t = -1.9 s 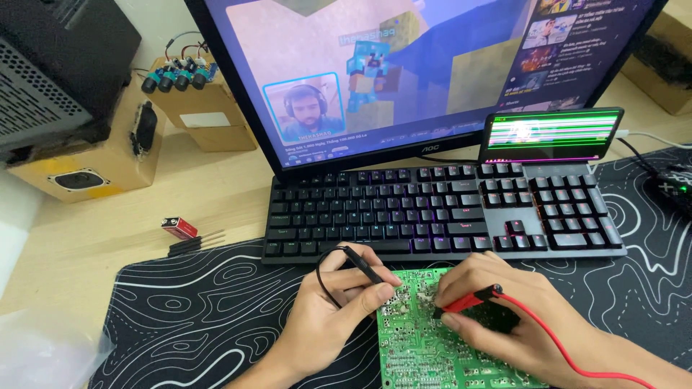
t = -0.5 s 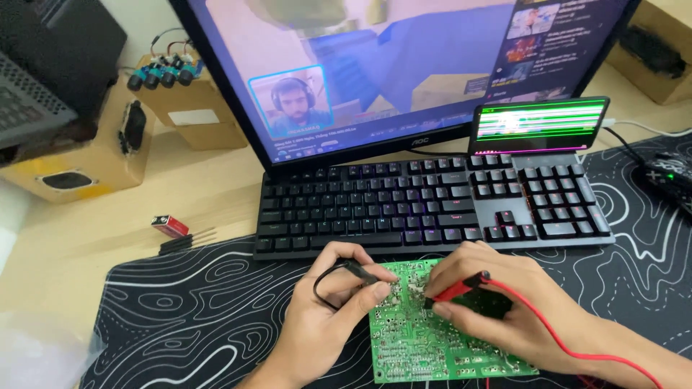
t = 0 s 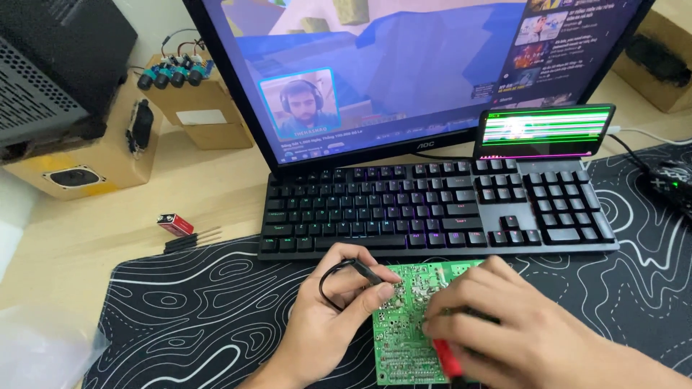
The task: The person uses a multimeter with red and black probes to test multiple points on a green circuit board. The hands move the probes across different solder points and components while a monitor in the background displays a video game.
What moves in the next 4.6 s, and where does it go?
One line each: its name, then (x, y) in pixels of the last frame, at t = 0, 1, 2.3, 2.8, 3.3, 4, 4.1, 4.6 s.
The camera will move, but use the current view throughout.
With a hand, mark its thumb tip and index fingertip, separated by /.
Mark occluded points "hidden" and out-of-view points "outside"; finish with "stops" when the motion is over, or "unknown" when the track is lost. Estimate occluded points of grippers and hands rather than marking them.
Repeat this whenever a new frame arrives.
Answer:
red multimeter probe: (446, 357) (480, 277) (463, 349) (460, 352) (457, 348) (454, 363) (455, 365) (458, 368)
black multimeter probe: (369, 273) (362, 265) (357, 263) stops
left hand: (388, 288)/(398, 287) (385, 284)/(397, 278) stops
right hand: (440, 336)/(429, 330) (454, 291)/(447, 283) (428, 361)/(429, 353) (427, 367)/(421, 355) (426, 366)/(420, 348) (426, 379)/(412, 362) (428, 382)/(411, 362) (427, 381)/(419, 369)

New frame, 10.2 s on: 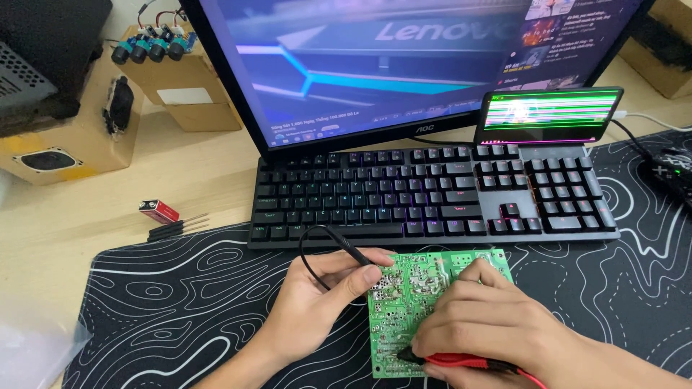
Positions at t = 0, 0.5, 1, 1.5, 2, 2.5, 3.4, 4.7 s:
red multimeter probe: (457, 360) (451, 365) (460, 355) (459, 356) (508, 295) (513, 293) (535, 276) (527, 245)
black multimeter probe: (351, 251) (349, 257) (350, 250) (359, 251) (354, 251) (353, 253) (339, 247) (333, 261)
left hand: (377, 271)/(392, 265) (376, 276)/(390, 270) (378, 271)/(392, 266) (381, 274)/(395, 264) (380, 273)/(394, 264) (378, 274)/(392, 267) (373, 277)/(388, 270) (369, 278)/(384, 278)
right hand: (423, 368)/(416, 361) (433, 369)/(416, 366) (429, 363)/(418, 353) (423, 368)/(416, 356) (472, 306)/(477, 308) (477, 299)/(488, 308) (504, 274)/(504, 293) (496, 223)/(500, 263)

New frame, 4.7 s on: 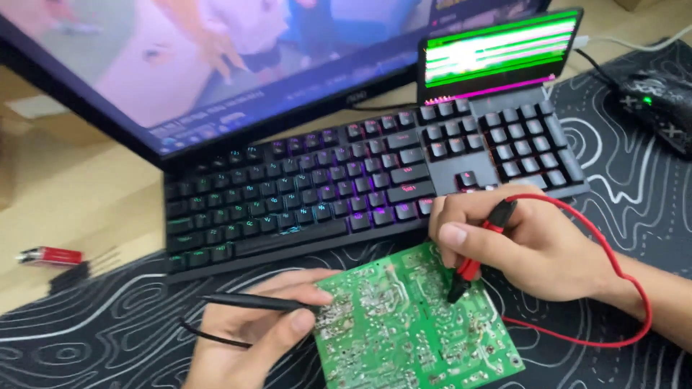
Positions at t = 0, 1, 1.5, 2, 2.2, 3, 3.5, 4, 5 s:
red multimeter probe: (480, 249) (509, 264) (503, 261) (509, 261) (507, 263) (506, 265) (501, 266) (504, 281) (505, 280)
black multimeter probe: (263, 303) (265, 291) (265, 301) (270, 299) (270, 298) (271, 304) (275, 299) (283, 287) (277, 300)
left hand: (308, 315)/(329, 306) (311, 312)/(331, 304) (309, 314)/(327, 306) (313, 315)/(330, 307) (314, 314)/(330, 306) (314, 321)/(329, 308) (316, 320)/(332, 308) (322, 312)/(342, 299) (320, 312)/(337, 308)
right hand: (442, 229)/(454, 270) (498, 262)/(470, 268) (503, 259)/(466, 265) (498, 261)/(463, 264) (472, 287)/(461, 271) (469, 286)/(459, 272) (466, 288)/(454, 275) (469, 303)/(452, 273) (472, 300)/(452, 280)

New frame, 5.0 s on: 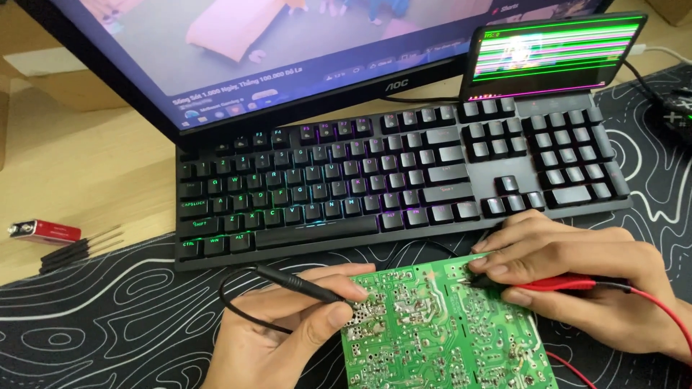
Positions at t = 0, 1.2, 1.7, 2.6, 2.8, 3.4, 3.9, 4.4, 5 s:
red multimeter probe: (547, 283) (551, 284) (550, 292) (540, 302) (491, 296) (488, 290) (461, 293) (452, 284) (457, 279)
black multimeter probe: (303, 286) (301, 283) (300, 287) (319, 294) (320, 293) (329, 301) (326, 296) (329, 293) (323, 279)
green circuit board: (443, 340) (439, 340) (439, 346) (442, 356) stops
left hand: (350, 302)/(365, 300) (347, 303)/(363, 295) (344, 307)/(360, 300) (353, 315)/(371, 305) (355, 321)/(373, 307) (360, 322)/(379, 308) (361, 314)/(378, 303) (361, 314)/(380, 301) (358, 308)/(373, 289)
right hand: (508, 301)/(488, 278) (512, 305)/(483, 283) (513, 311)/(482, 293) (498, 323)/(467, 300) (449, 309)/(431, 287) (445, 299)/(451, 303) (421, 315)/(430, 308) (415, 312)/(414, 304) (432, 291)/(410, 279)

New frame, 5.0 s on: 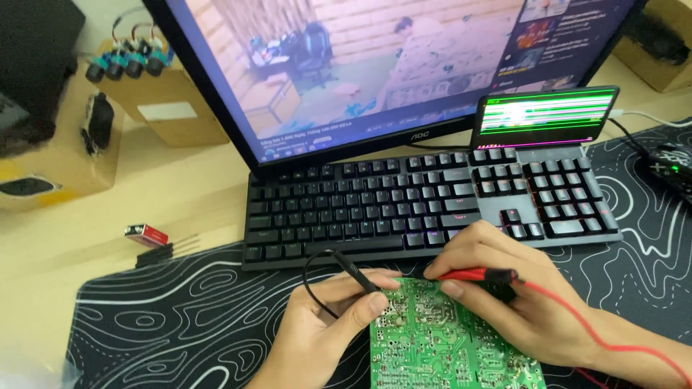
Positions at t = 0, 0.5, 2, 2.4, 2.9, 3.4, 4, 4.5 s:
red multimeter probe: (470, 274) (471, 273) (462, 270) (458, 289) (454, 290) (467, 289) (469, 311) (470, 316)
right hand: (450, 284)/(431, 275) (451, 285)/(443, 289) (445, 295)/(436, 288) (439, 313)/(432, 302) (434, 315)/(433, 306) (439, 312)/(441, 310) (440, 338)/(440, 330) (442, 345)/(439, 334)

